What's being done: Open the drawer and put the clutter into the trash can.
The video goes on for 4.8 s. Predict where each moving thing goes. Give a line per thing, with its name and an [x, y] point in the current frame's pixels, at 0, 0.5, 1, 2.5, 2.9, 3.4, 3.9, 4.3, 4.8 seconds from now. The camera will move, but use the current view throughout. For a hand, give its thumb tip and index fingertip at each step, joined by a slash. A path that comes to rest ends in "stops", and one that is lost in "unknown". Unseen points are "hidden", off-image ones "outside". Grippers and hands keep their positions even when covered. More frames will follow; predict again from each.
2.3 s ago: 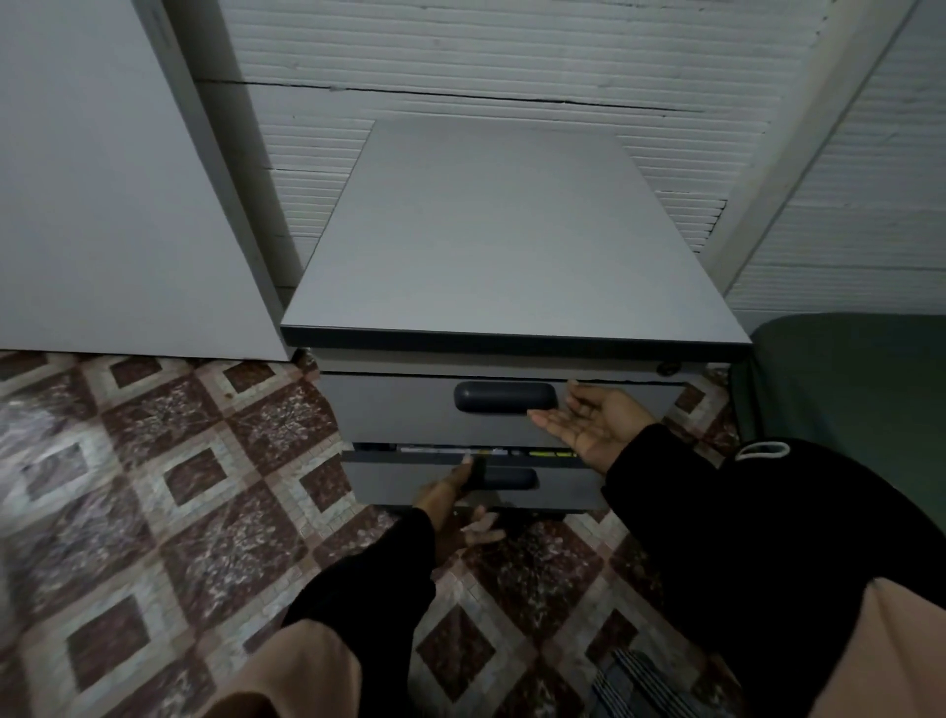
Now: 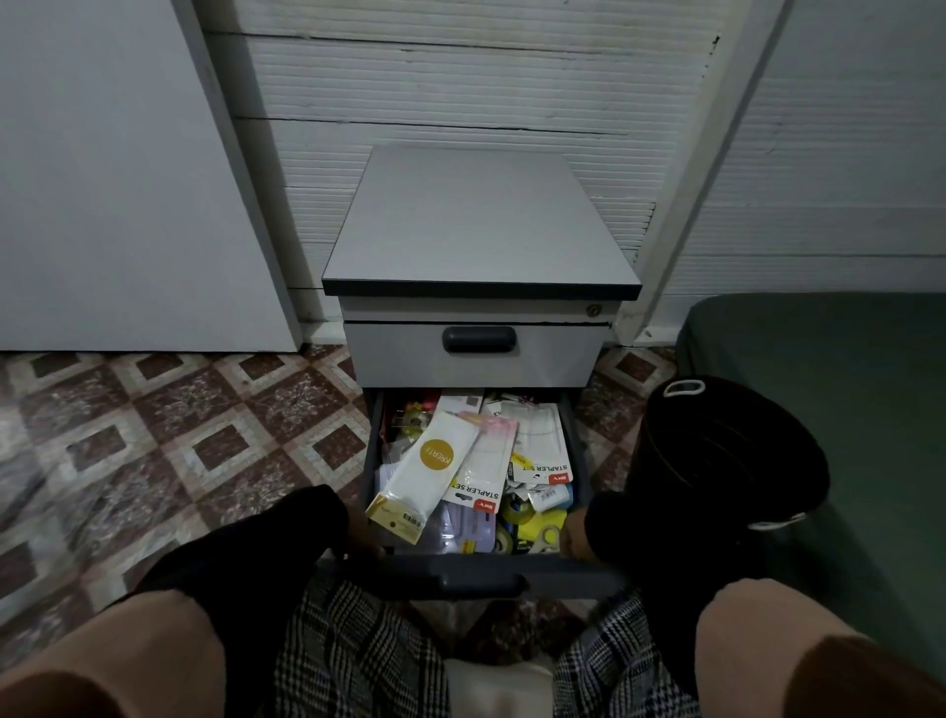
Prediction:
dark round trash can with white handles: [732, 452] [732, 452] [732, 452] [675, 480] [661, 486] [673, 476] stops
long white package with gold circle: [426, 472] [426, 472] [426, 472] [426, 472] [426, 472] [426, 472] [428, 479] [418, 468] [449, 458]
pink and white stapler set card: [485, 462] [485, 462] [485, 462] [485, 462] [485, 462] [485, 462] [485, 462] [491, 463] [517, 458]

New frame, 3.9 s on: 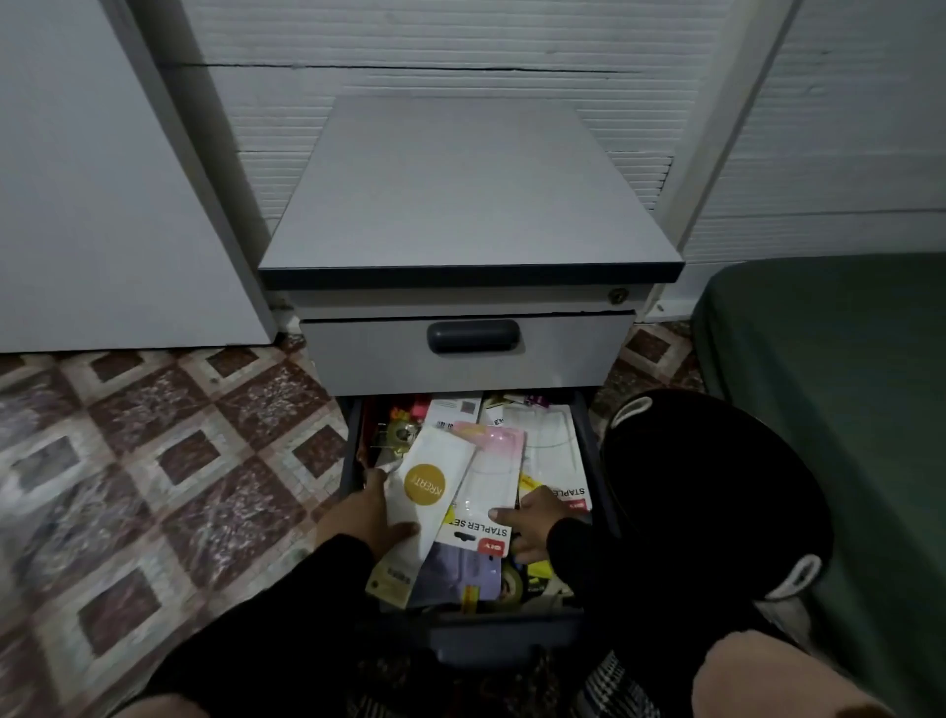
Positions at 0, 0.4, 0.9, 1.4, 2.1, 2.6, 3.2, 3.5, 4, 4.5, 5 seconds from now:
long white package with gold circle: [418, 506] [406, 493] [444, 483] [544, 463] [687, 553] hidden hidden hidden hidden hidden hidden
pink and white stapler set card: [486, 487] [495, 479] [526, 476] [633, 473] [715, 544] hidden hidden hidden hidden hidden hidden
white stapler set packaging: [551, 454] [551, 454] [551, 454] [551, 454] [551, 454] [551, 454] [551, 454] [536, 437] [535, 446] [526, 441] [530, 432]
left hand: [416, 519]/[383, 470] [398, 494]/[378, 475] [421, 498]/[421, 464] [525, 474]/[519, 437] [619, 472]/[603, 438] [471, 487]/[466, 454] [452, 448]/[435, 419] [471, 448]/[421, 415] [445, 444]/[453, 418] [397, 442]/[421, 405] [393, 442]/[400, 412]
right hand: [486, 515]/[502, 521] [507, 504]/[505, 498] [549, 499]/[543, 488] [667, 492]/[660, 494] [754, 479]/[740, 478] [609, 455]/[604, 459] [507, 480]/[517, 439] [505, 490]/[517, 444] [523, 509]/[507, 450] [541, 473]/[522, 435] [556, 450]/[531, 413]

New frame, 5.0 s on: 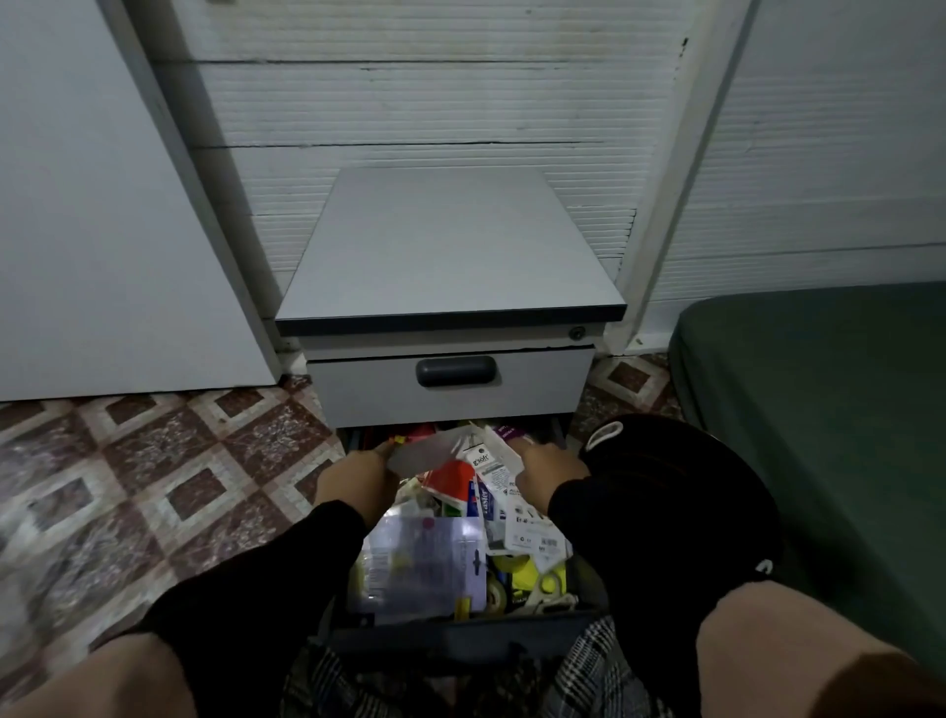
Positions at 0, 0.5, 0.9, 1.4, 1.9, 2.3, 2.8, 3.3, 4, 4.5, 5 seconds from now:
small white card with QR code: [429, 450] [525, 445] [606, 450] [651, 548] hidden hidden hidden hidden hidden hidden hidden
white stapler set packaging: [506, 452] [613, 464] [694, 489] [661, 557] hidden hidden hidden hidden hidden hidden hidden
clear plastic blister shell: [395, 498] [395, 498] [395, 498] [395, 498] [395, 498] [395, 498] [395, 498] [395, 498] [403, 500] [388, 474] [411, 462]
white printed packaging with red-bordered front: [532, 529] [532, 529] [532, 529] [532, 529] [532, 529] [532, 529] [532, 529] [510, 488] [508, 468] [508, 454] [527, 460]
left hand: [387, 463]/[393, 438] [487, 457]/[493, 431] [585, 467]/[585, 442] [571, 462]/[569, 439] [487, 484]/[484, 454] [408, 516]/[400, 486] [399, 549]/[384, 468] [396, 547]/[377, 486] [392, 517]/[380, 506] [386, 481]/[371, 480] [406, 456]/[386, 456]
right hand: [528, 466]/[508, 436] [622, 456]/[622, 425] [701, 473]/[710, 456] [679, 468]/[686, 458] [604, 462]/[608, 452] [549, 488]/[556, 476] [517, 567]/[503, 481] [530, 538]/[497, 498] [530, 503]/[512, 469] [542, 478]/[519, 449] [553, 474]/[541, 456]

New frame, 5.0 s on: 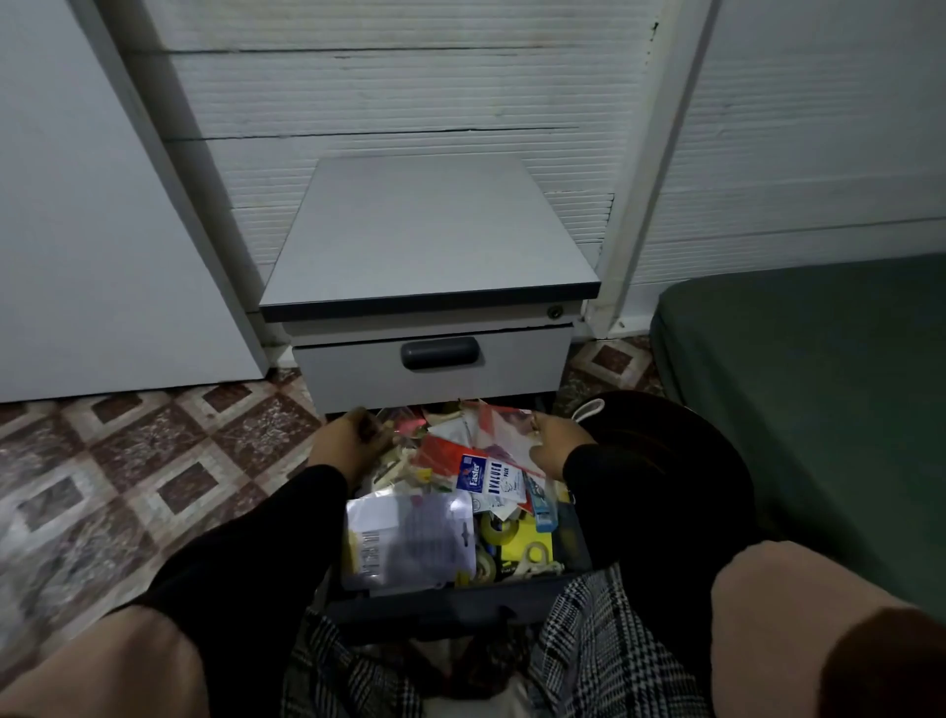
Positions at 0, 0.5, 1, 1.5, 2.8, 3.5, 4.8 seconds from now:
clear plastic blister shell: [396, 437] [501, 428] [629, 439] hidden hidden hidden hidden
white printed packaging with red-bordered front: [510, 435] [572, 430] [683, 444] [640, 511] hidden hidden hidden
blue and white Faster packaging: [491, 478] [491, 478] [491, 478] [491, 478] [491, 478] [480, 491] [517, 444]
left hand: [393, 435]/[373, 436] [465, 414]/[449, 413] [583, 419]/[566, 413] [577, 433]/[554, 400] [386, 538]/[394, 479] [383, 501]/[373, 493] [400, 524]/[382, 501]
right hand: [535, 447]/[524, 430] [607, 437]/[591, 423] [710, 448]/[701, 439] [673, 447]/[680, 421] [510, 513]/[511, 460] [496, 529]/[491, 464] [521, 466]/[527, 463]

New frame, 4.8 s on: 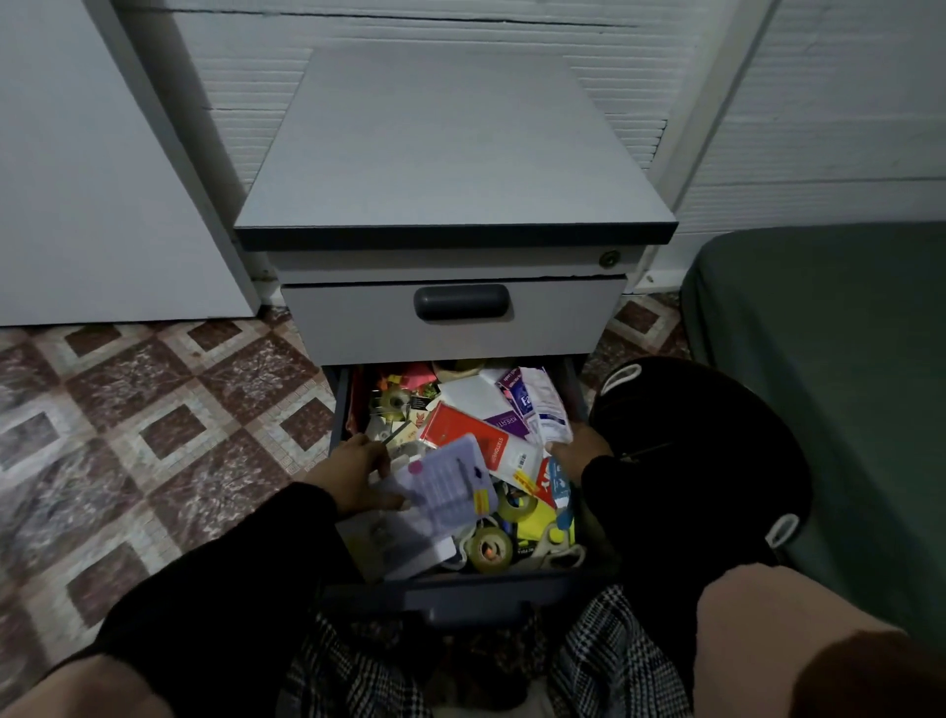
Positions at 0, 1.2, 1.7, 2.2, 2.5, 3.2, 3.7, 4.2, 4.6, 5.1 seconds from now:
lavender blister pack with barcode: [421, 506] [594, 431] [654, 476] hidden hidden hidden hidden hidden hidden hidden
blue and white Faster packaging: [537, 409] [715, 410] [656, 471] [656, 471] [656, 471] [656, 471] [656, 471] [656, 471] [656, 471] hidden
red and white DIY package: [488, 447] [488, 447] [488, 447] [488, 447] [488, 447] [479, 436] [494, 412] [507, 411] [526, 416] [592, 409]
white backing card with plastic wrapper: [426, 558] [426, 558] [426, 558] [426, 558] [426, 558] [411, 519] [406, 486] [403, 464] [415, 463] [470, 443]
left hand: [408, 500]/[387, 472] [603, 398]/[574, 398] [634, 413]/[606, 403] [496, 427]/[479, 412] [421, 451]/[405, 424] [395, 505]/[388, 465] [407, 465]/[379, 473] [395, 433]/[381, 443] [401, 438]/[392, 441] [455, 426]/[448, 414]
right hand: [548, 440]/[553, 435] [714, 448]/[719, 439] [713, 451]/[728, 449] [621, 429]/[632, 412] [545, 439]/[560, 419] [503, 491]/[515, 419] [527, 469]/[526, 435] [539, 438]/[543, 427] [566, 440]/[564, 435] [652, 441]/[640, 429]

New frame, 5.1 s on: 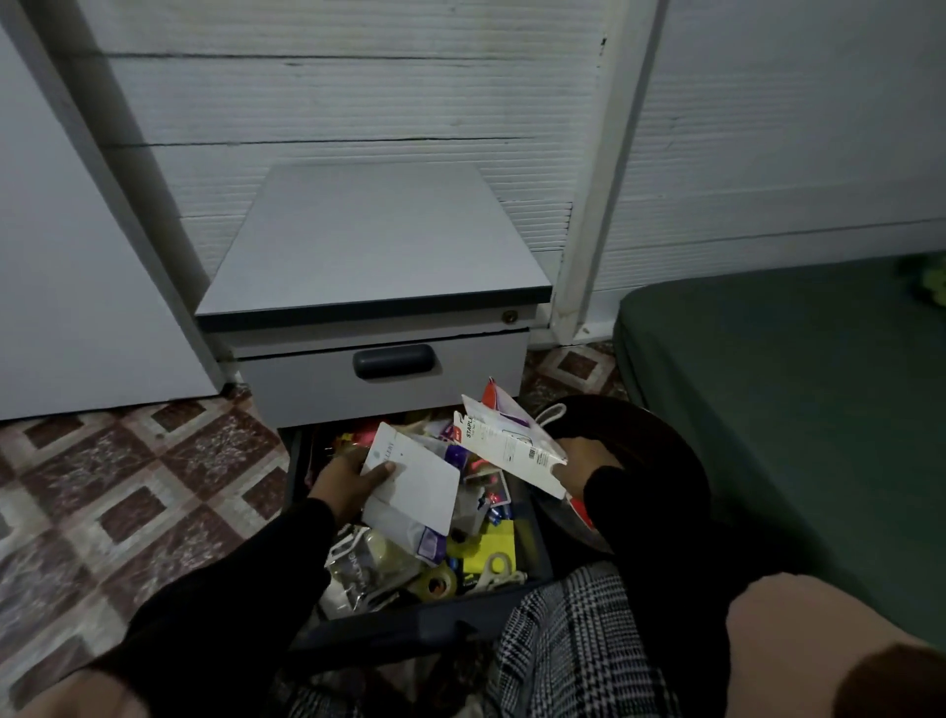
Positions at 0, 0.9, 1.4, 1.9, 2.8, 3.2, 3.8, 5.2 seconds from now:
red and white DIY package: [511, 441] [619, 488] [587, 453] stops
white backing card with plastic wrapper: [409, 483] [570, 503] [570, 503] [570, 503] [570, 503] [570, 503] [570, 503] hidden
clear contoured blister with white edge: [370, 564] [370, 564] [370, 564] [370, 564] [370, 572] [364, 564] [362, 529] [406, 503]
torn white and purple card: [420, 471] [420, 471] [420, 471] [420, 471] [415, 469] [432, 457] [430, 458] [496, 424]
left hand: [389, 465]/[385, 457] [539, 447]/[534, 438] [471, 458]/[468, 447] [357, 494]/[351, 476] [357, 560]/[358, 533] [361, 539]/[353, 529] [348, 511]/[341, 510] [389, 488]/[383, 491]
right hand: [557, 462]/[551, 455] [623, 464]/[630, 458] [565, 464]/[573, 462] [468, 481]/[473, 479] [451, 523]/[431, 478] [463, 487]/[451, 448] [480, 503]/[460, 460] [504, 470]/[518, 444]

